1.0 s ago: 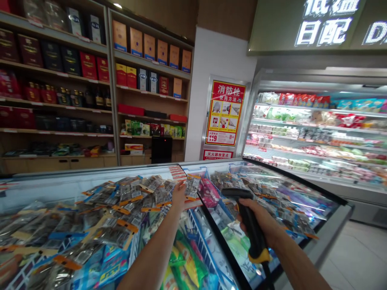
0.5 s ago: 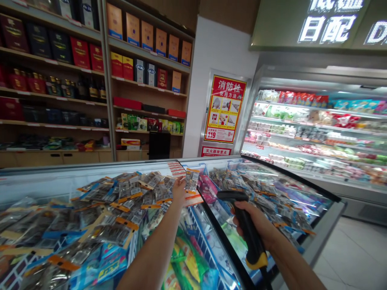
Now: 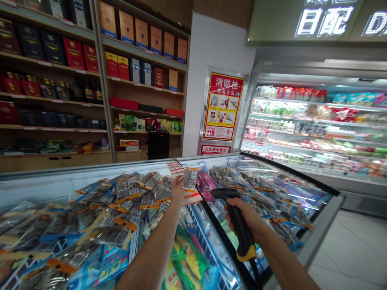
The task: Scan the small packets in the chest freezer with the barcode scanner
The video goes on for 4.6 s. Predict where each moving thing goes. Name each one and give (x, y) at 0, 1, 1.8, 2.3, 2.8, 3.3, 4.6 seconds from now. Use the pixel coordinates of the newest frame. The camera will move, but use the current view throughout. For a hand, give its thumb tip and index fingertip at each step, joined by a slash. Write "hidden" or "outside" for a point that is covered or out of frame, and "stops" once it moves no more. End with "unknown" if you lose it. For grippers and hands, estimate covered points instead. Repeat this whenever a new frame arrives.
black and yellow barcode scanner: (238, 222) (236, 222) (233, 224) (236, 218) (232, 213) (236, 215) (236, 216)
small clear packet with orange ends: (190, 179) (191, 179) (190, 178) (189, 179) (195, 175) (196, 175) (183, 169)
left hand: (185, 179)/(182, 176) (186, 179)/(182, 176) (186, 179)/(182, 176) (188, 181)/(186, 175) (193, 185)/(194, 173) (192, 187)/(195, 172) (181, 179)/(182, 167)
right hand: (228, 200)/(227, 209) (226, 199)/(223, 207) (223, 202)/(222, 210) (227, 197)/(225, 205) (223, 194)/(222, 202) (226, 195)/(226, 203) (230, 197)/(227, 204)

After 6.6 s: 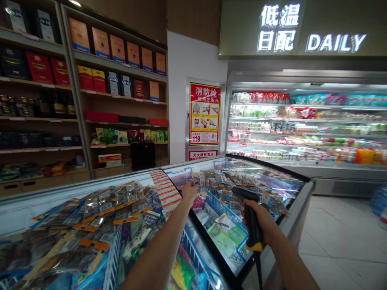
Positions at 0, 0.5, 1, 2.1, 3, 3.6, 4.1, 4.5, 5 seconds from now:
black and yellow barcode scanner: (252, 218) (202, 219) (202, 223) (205, 224) (206, 224) (206, 225) (211, 218) (209, 221) (214, 219)
small clear packet of dark snack: (197, 186) (171, 179) (166, 179) (167, 180) (166, 179) (166, 179) (165, 178) (167, 181) (167, 180)
left hand: (200, 185)/(200, 184) (169, 182)/(170, 180) stops
right hand: (244, 201)/(244, 207) (193, 201)/(192, 208) (195, 204)/(194, 212) (197, 204)/(195, 212) (198, 204)/(197, 212) (198, 205)/(197, 212) (201, 199)/(201, 207) (201, 200)/(200, 210) (203, 199)/(203, 209)

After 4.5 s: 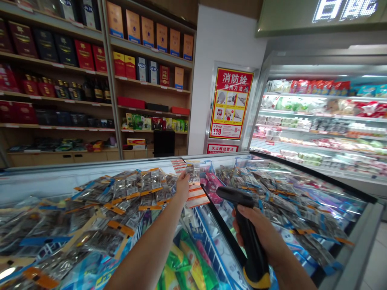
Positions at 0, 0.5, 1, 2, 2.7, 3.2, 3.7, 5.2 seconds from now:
black and yellow barcode scanner: (248, 234) (256, 233) (261, 232) (269, 226) (321, 232) outside outside (276, 221)
right hand: (237, 205)/(234, 216) (240, 203)/(238, 215) (241, 199)/(242, 215) (253, 197)/(253, 208) (307, 208)/(309, 216) outside outside/(385, 237) (260, 196)/(260, 206)

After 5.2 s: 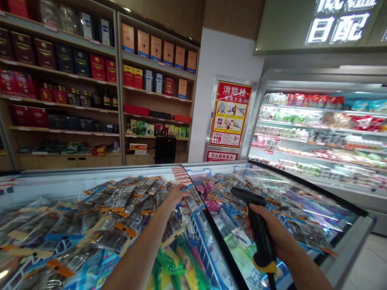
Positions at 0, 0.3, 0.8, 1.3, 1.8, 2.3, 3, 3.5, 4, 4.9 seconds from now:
black and yellow barcode scanner: (260, 228) (258, 227) (267, 228) (265, 229) (232, 211) (235, 220) (232, 231) (230, 232) (231, 234) (237, 236)
small clear packet with blue ends: (193, 200) (199, 192) (197, 181) (199, 187) (197, 184) (194, 179) stops
left hand: (190, 195)/(189, 190) (194, 193)/(191, 190) (196, 184)/(192, 178) (197, 192)/(196, 187) (196, 190)/(196, 188) (195, 181)/(194, 179) stops
right hand: (248, 205)/(247, 214) (247, 205)/(245, 213) (257, 206)/(256, 215) (254, 206)/(252, 214) (228, 194)/(227, 201) (225, 203)/(225, 213) (224, 210)/(222, 220) (222, 212)/(221, 221) (223, 213)/(221, 222) (229, 211)/(226, 221)

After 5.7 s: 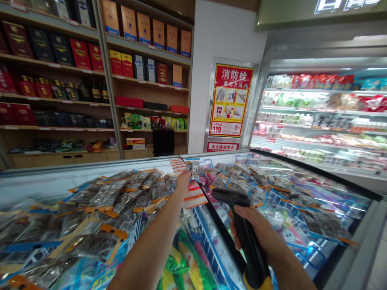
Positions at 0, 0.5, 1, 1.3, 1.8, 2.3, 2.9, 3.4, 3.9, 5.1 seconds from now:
black and yellow barcode scanner: (247, 234) (246, 235) (246, 232) (246, 232) (246, 231) (262, 226) (302, 231) (313, 238) (280, 230) (257, 232)
small clear packet with blue ends: (193, 169) (193, 169) (193, 170) (193, 170) (193, 170) (183, 176) (176, 189) (170, 202) stops
left hand: (193, 171)/(191, 170) (192, 171)/(191, 169) (192, 171)/(191, 170) (192, 171)/(191, 170) (192, 172)/(191, 170) (179, 176)/(180, 176) (157, 185)/(159, 176) (221, 184)/(220, 181) (209, 176)/(207, 174) (203, 176)/(201, 169)
right hand: (234, 206)/(232, 217) (234, 207)/(233, 218) (234, 205)/(233, 216) (234, 204)/(233, 216) (234, 205)/(232, 216) (251, 199)/(249, 210) (287, 204)/(286, 212) (295, 209)/(295, 218) (267, 201)/(265, 213) (243, 200)/(239, 213)

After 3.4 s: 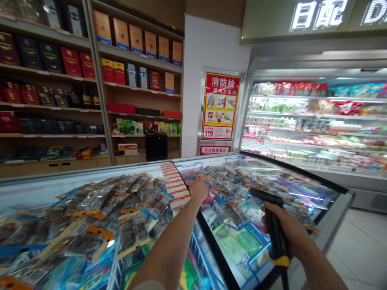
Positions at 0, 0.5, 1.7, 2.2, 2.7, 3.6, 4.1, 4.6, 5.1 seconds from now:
black and yellow barcode scanner: (275, 226) (247, 220) (227, 223) (229, 217) (227, 221) (228, 222) (229, 221) (229, 222) (240, 228)
left hand: (207, 185)/(205, 182) (195, 179)/(194, 176) (189, 178)/(188, 172) stops
right hand: (262, 203)/(263, 211) (238, 197)/(237, 207) (218, 197)/(214, 208) (219, 192)/(218, 204) (216, 196)/(216, 208) (218, 198)/(218, 208) (221, 197)/(219, 208) (220, 197)/(218, 209) (229, 201)/(229, 212)

